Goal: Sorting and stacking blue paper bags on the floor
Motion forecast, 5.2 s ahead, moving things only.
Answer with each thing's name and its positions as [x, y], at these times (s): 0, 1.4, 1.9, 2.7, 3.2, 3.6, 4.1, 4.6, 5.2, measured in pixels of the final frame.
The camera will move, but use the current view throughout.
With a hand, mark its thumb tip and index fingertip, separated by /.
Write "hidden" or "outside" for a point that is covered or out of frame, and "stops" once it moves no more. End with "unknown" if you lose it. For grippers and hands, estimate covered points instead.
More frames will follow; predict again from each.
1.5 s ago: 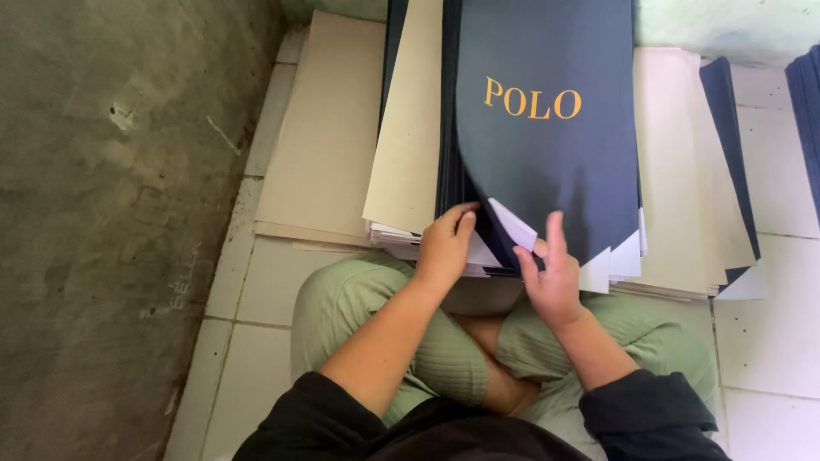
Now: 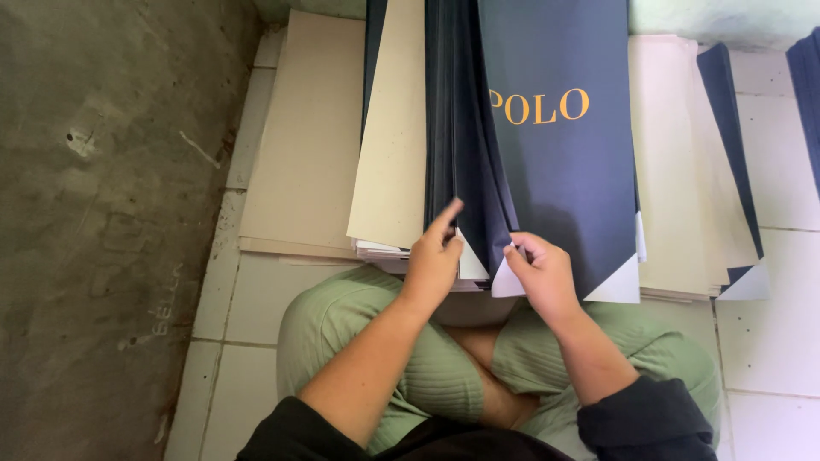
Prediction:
left hand: [454, 246]/[458, 206] [489, 241]/[484, 236] [461, 242]/[467, 223] [471, 247]/[466, 225] [471, 247]/[470, 226] [469, 241]/[473, 227] [438, 222]/[448, 206] [429, 221]/[443, 205] [433, 220]/[435, 206]
right hand: [510, 254]/[501, 243] [521, 260]/[494, 224] [522, 256]/[515, 207] [486, 265]/[490, 231] [495, 261]/[494, 229] [502, 258]/[487, 244] [497, 262]/[488, 235] [472, 268]/[476, 239] [495, 255]/[486, 237]

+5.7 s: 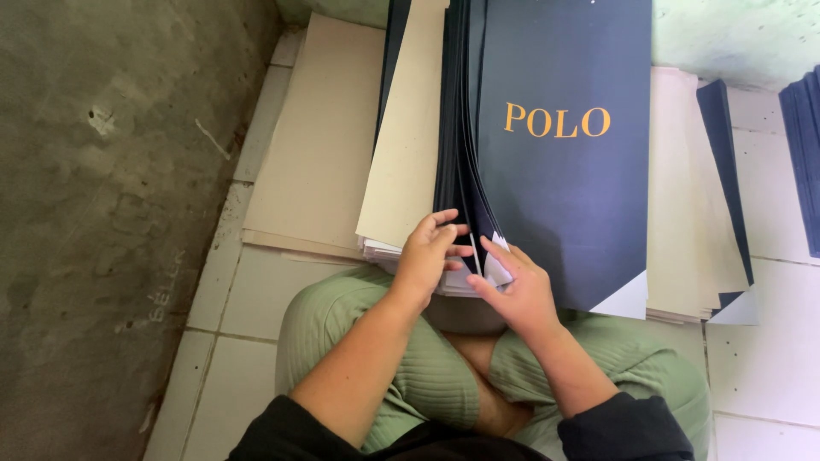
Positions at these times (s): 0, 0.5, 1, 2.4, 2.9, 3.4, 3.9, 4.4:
bunch of blue POLO paper bags: [562, 141] [565, 142] [562, 142] [572, 142] [568, 142] [579, 136] [571, 141] [566, 142]
left hand: [450, 229]/[455, 213] [446, 228]/[449, 215] [446, 224]/[450, 211] [467, 266]/[441, 233] [472, 234]/[468, 227] [485, 236]/[483, 222] [485, 244]/[474, 211] [478, 235]/[463, 210]
right hand: [470, 282]/[480, 238] [506, 270]/[484, 242] [462, 286]/[474, 248] [515, 268]/[506, 242] [511, 264]/[504, 240] [509, 268]/[513, 242] [484, 265]/[494, 237] [504, 255]/[500, 241]

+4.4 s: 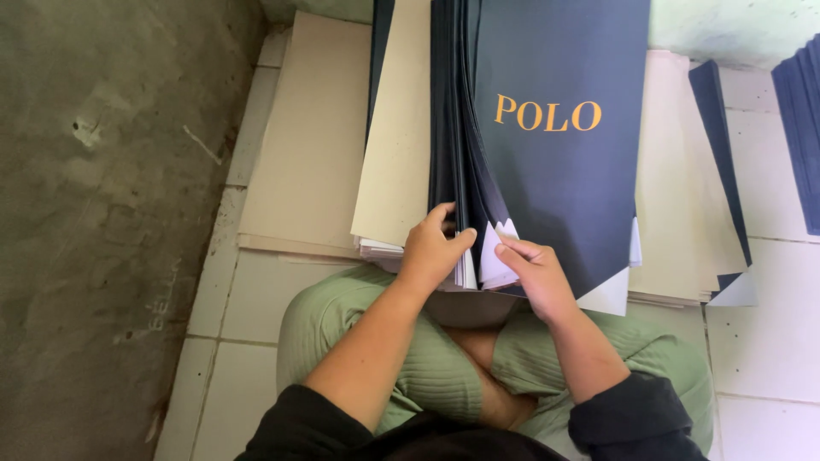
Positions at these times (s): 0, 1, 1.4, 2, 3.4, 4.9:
left hand: [469, 229]/[454, 205] [451, 212]/[455, 208] [456, 215]/[454, 209] [468, 223]/[457, 215] [466, 230]/[463, 220] [469, 226]/[464, 216]
right hand: [495, 249]/[491, 234] [495, 254]/[492, 241] [503, 262]/[487, 238] [477, 263]/[481, 241] [503, 268]/[473, 238] [480, 275]/[481, 227]

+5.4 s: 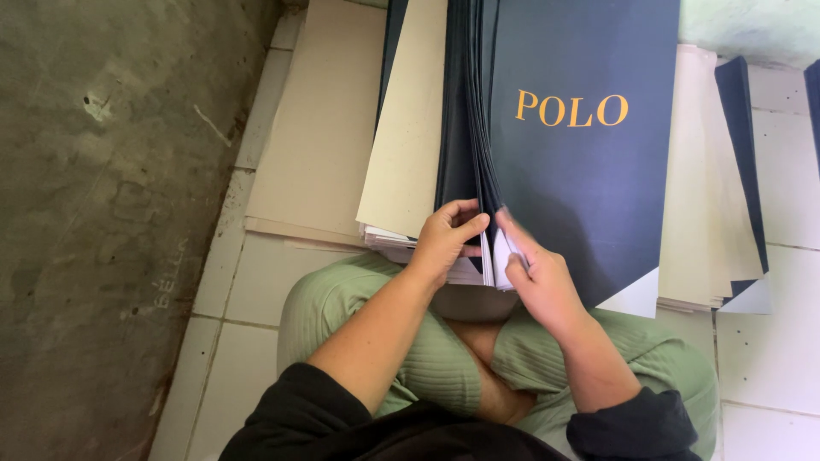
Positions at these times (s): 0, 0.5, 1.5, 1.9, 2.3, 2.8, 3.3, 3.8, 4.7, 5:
left hand: [487, 216]/[481, 205] [485, 215]/[480, 204] [477, 224]/[475, 205] [483, 224]/[479, 207] [478, 234]/[481, 209] [485, 238]/[478, 209] [485, 239]/[478, 210] [483, 238]/[482, 208] [498, 255]/[469, 218] [509, 259]/[483, 237]
right hand: [514, 260]/[499, 213] [488, 265]/[488, 227] [527, 261]/[517, 219] [494, 266]/[502, 234] [539, 255]/[521, 228] [492, 270]/[499, 237] [519, 262]/[495, 245] [500, 275]/[497, 235] [572, 258]/[557, 220] [561, 261]/[556, 224]

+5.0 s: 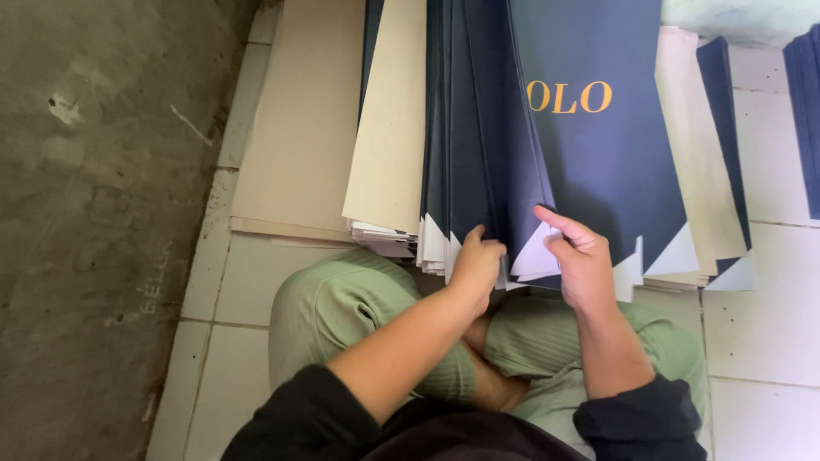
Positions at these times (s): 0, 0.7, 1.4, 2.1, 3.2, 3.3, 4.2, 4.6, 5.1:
bunch of blue POLO paper bags: [574, 120] [590, 123] [533, 133] [533, 141] [541, 139] [547, 137] [555, 145] [536, 156] [530, 157]
left hand: [500, 250]/[473, 229] [504, 227]/[501, 219] [424, 228]/[419, 237] [483, 253]/[473, 247] [464, 256]/[458, 228] [463, 258]/[440, 223] [440, 221]/[427, 201] [463, 249]/[442, 229] [465, 250]/[443, 232]
right hand: [550, 249]/[543, 213] [585, 254]/[576, 221] [495, 269]/[475, 241] [473, 289]/[486, 250] [528, 268]/[513, 235] [536, 257]/[517, 232] [522, 272]/[496, 249] [468, 296]/[472, 260] [476, 295]/[476, 263]

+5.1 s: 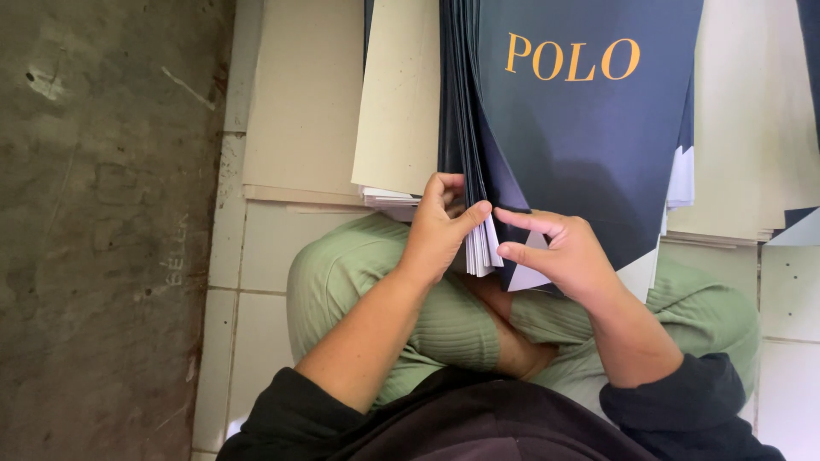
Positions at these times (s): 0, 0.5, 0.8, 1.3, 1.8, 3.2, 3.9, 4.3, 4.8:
bunch of blue POLO paper bags: [573, 87] [572, 86] [578, 88] [574, 89] [573, 87] [596, 82] [604, 79] outside outside
left hand: [490, 204]/[466, 183] [489, 204]/[464, 180] [488, 202]/[465, 181] [487, 201]/[464, 182] [482, 196]/[464, 181] [490, 170]/[444, 123] [485, 161]/[481, 98] outside outside
right hand: [501, 254]/[502, 218] [509, 250]/[499, 216] [497, 254]/[494, 237] [502, 258]/[503, 237] [495, 256]/[489, 232] [548, 257]/[540, 203] [691, 164]/[730, 117] outside outside

